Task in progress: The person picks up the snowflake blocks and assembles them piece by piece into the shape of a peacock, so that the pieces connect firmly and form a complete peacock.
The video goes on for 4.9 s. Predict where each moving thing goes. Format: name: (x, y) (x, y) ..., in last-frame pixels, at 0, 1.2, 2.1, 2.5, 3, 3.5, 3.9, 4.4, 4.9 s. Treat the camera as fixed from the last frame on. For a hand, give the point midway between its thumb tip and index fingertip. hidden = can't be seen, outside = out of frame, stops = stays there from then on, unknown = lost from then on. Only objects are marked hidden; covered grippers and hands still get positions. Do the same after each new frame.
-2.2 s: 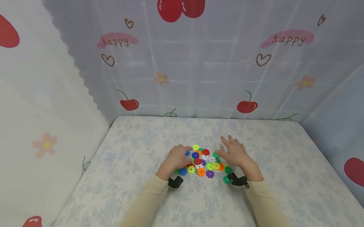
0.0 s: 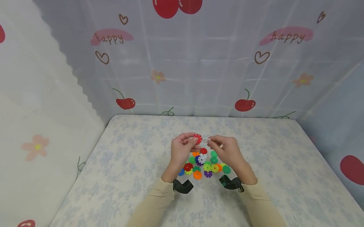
white snowflake block: (206, 139) (201, 142) (197, 142) (197, 142) (196, 142) (198, 145) stops
green snowflake block: (214, 154) (214, 154) (214, 154) (214, 155) (216, 156) (207, 141) (203, 138) (201, 140) (200, 140)
right hand: (209, 142) (204, 144) (213, 156) (215, 156) (217, 158) (209, 144) (205, 141) stops

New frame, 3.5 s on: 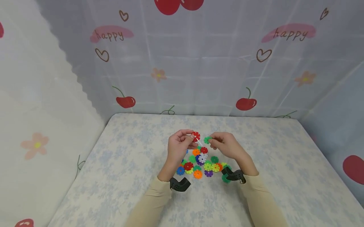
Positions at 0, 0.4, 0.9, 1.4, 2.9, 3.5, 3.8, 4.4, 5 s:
red snowflake block: (196, 136) (196, 137) (196, 136) (196, 139) (190, 135) (193, 135) (195, 139) (196, 142) (182, 131)
white snowflake block: (199, 143) (200, 142) (199, 143) (200, 144) (196, 137) (198, 141) (197, 145) (196, 149) (186, 137)
green snowflake block: (208, 140) (204, 136) (202, 138) (201, 139) (196, 132) (200, 135) (202, 143) (201, 147) (188, 131)
green snowflake block: (214, 160) (214, 160) (214, 160) (214, 160) (214, 160) (213, 151) (206, 138) (202, 142) (187, 126)
left hand: (195, 134) (196, 134) (196, 135) (198, 138) (193, 133) (195, 137) (196, 140) (196, 144) (185, 131)
right hand: (210, 142) (206, 140) (204, 141) (204, 141) (212, 147) (214, 154) (208, 141) (203, 145) (203, 146)

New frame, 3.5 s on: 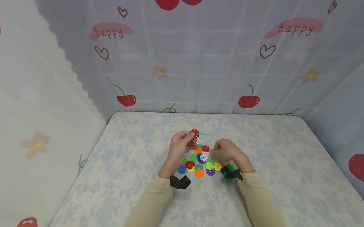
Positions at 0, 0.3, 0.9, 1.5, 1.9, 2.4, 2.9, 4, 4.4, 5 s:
red snowflake block: (195, 134) (196, 137) (197, 141) (183, 129) (182, 128) (195, 137) (196, 140) (194, 138) (185, 133) (194, 138)
white snowflake block: (199, 140) (198, 144) (197, 148) (188, 136) (185, 135) hidden hidden hidden hidden hidden
green snowflake block: (202, 134) (204, 142) (203, 147) (189, 130) (189, 131) (192, 144) (194, 147) (192, 146) (185, 141) (193, 146)
green snowflake block: (214, 150) (207, 137) (203, 141) (188, 125) (189, 125) (198, 144) (200, 146) (198, 144) (189, 138) hidden
white snowflake block: (204, 156) (204, 156) (204, 156) (204, 156) (204, 158) (204, 137) (203, 139) (198, 139) (188, 132) hidden
dark blue snowflake block: (200, 157) (200, 157) (200, 157) (200, 157) (200, 157) (200, 157) (200, 157) (200, 157) (200, 156) (206, 137)
left hand: (196, 135) (197, 139) (198, 143) (186, 130) (183, 129) (196, 137) (198, 140) (196, 136) (187, 131) (195, 138)
right hand: (216, 153) (209, 140) (204, 144) (205, 144) (205, 161) (206, 141) (205, 142) (201, 140) (199, 157) (208, 140)

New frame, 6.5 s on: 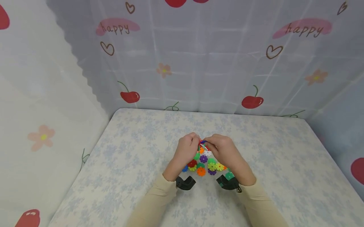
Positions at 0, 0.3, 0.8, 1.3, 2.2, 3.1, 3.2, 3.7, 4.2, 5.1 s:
red snowflake block: (200, 142) (195, 129) (201, 133) (186, 130) hidden (183, 137) (184, 137) (187, 135) (188, 132) (193, 132)
white snowflake block: hidden (193, 136) (208, 135) (193, 131) hidden hidden hidden hidden (181, 131) (185, 132)
green snowflake block: hidden (198, 136) (207, 130) (192, 125) hidden (189, 135) (189, 135) (192, 136) (186, 127) (188, 128)
green snowflake block: hidden (202, 131) (202, 126) (187, 123) hidden (187, 132) (188, 133) (189, 129) (190, 125) (195, 126)
white snowflake block: (204, 147) (201, 126) (196, 129) (181, 126) hidden hidden hidden hidden hidden (200, 130)
dark blue snowflake block: (203, 142) (196, 122) (194, 134) (179, 132) hidden (184, 141) (185, 142) (187, 140) (194, 134) (202, 134)
red snowflake block: (208, 148) (208, 148) (208, 148) (208, 147) (208, 139) (208, 142) (207, 142) (206, 143) (206, 138) (208, 135)
left hand: (199, 141) (198, 131) (204, 136) (190, 131) (188, 133) (182, 133) (182, 133) (187, 136) (189, 130) (198, 127)
right hand: (205, 144) (212, 131) (208, 135) (208, 146) (211, 138) (210, 140) (209, 141) (207, 143) (209, 138) (210, 136)

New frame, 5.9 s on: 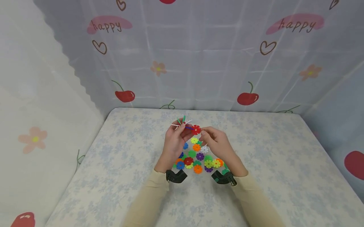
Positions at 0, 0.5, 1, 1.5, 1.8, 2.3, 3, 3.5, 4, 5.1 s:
red snowflake block: hidden hidden (188, 131) (189, 133) (188, 135) (188, 136) (180, 129) (182, 127) hidden (186, 137)
white snowflake block: (175, 125) (173, 126) (181, 128) (185, 130) (184, 131) (186, 132) (178, 124) (172, 120) (171, 121) (188, 131)
green snowflake block: (179, 121) (177, 121) (187, 127) (191, 130) (191, 132) (193, 133) (184, 122) (178, 118) (177, 120) (195, 133)
green snowflake block: (184, 119) (183, 120) (193, 128) (196, 132) (196, 134) (198, 135) (188, 126) (183, 122) (182, 123) (195, 137)
white snowflake block: (189, 122) (187, 126) (196, 133) (200, 137) (199, 139) (200, 140) (190, 133) (184, 129) (183, 129) hidden
dark blue snowflake block: (189, 127) (187, 131) (194, 139) hidden hidden hidden hidden (181, 133) (180, 134) hidden
red snowflake block: (196, 129) (192, 134) (196, 141) (197, 144) (196, 147) (198, 148) (187, 138) (184, 138) (184, 139) hidden
white snowflake block: (204, 149) (206, 150) (207, 134) (205, 136) (204, 139) (205, 140) (191, 132) (190, 129) (189, 131) hidden
purple snowflake block: (200, 156) (200, 156) (200, 156) (200, 156) (200, 156) (200, 156) (200, 156) (199, 156) (201, 157) (203, 137)
left hand: (187, 122) (186, 124) (196, 130) (199, 136) (199, 138) (200, 138) (190, 128) (184, 122) (183, 124) (200, 138)
right hand: (201, 134) (207, 153) (209, 141) (207, 145) (207, 148) (208, 148) (200, 141) (201, 157) (204, 157) (205, 141)

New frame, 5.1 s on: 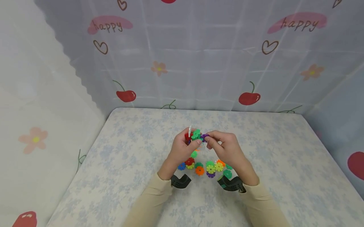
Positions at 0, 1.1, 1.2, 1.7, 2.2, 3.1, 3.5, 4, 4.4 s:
red snowflake block: (188, 137) (186, 138) (186, 137) (175, 131) (181, 134) (192, 140) (191, 142) (179, 130) (178, 128)
white snowflake block: (189, 131) (188, 131) (188, 131) (171, 121) (177, 123) (198, 138) (198, 140) (183, 125) (182, 123)
green snowflake block: (196, 133) (195, 133) (195, 132) (178, 123) (185, 124) (202, 141) (202, 143) (189, 128) (187, 124)
green snowflake block: (197, 137) (196, 136) (196, 136) (182, 128) (187, 131) hidden hidden (190, 135) (189, 133)
purple snowflake block: (205, 137) (204, 137) (204, 137) (188, 125) (194, 129) (206, 145) (206, 148) (195, 135) (194, 133)
red snowflake block: hidden hidden hidden (189, 160) (192, 158) (208, 139) (206, 141) (194, 125) (192, 123)
left hand: (201, 138) (203, 135) (202, 135) (181, 122) (187, 125) (204, 143) (205, 144) (192, 129) (189, 123)
right hand: (207, 141) (206, 140) (206, 139) (189, 159) (194, 156) (210, 142) (208, 143) (202, 140) (191, 166)

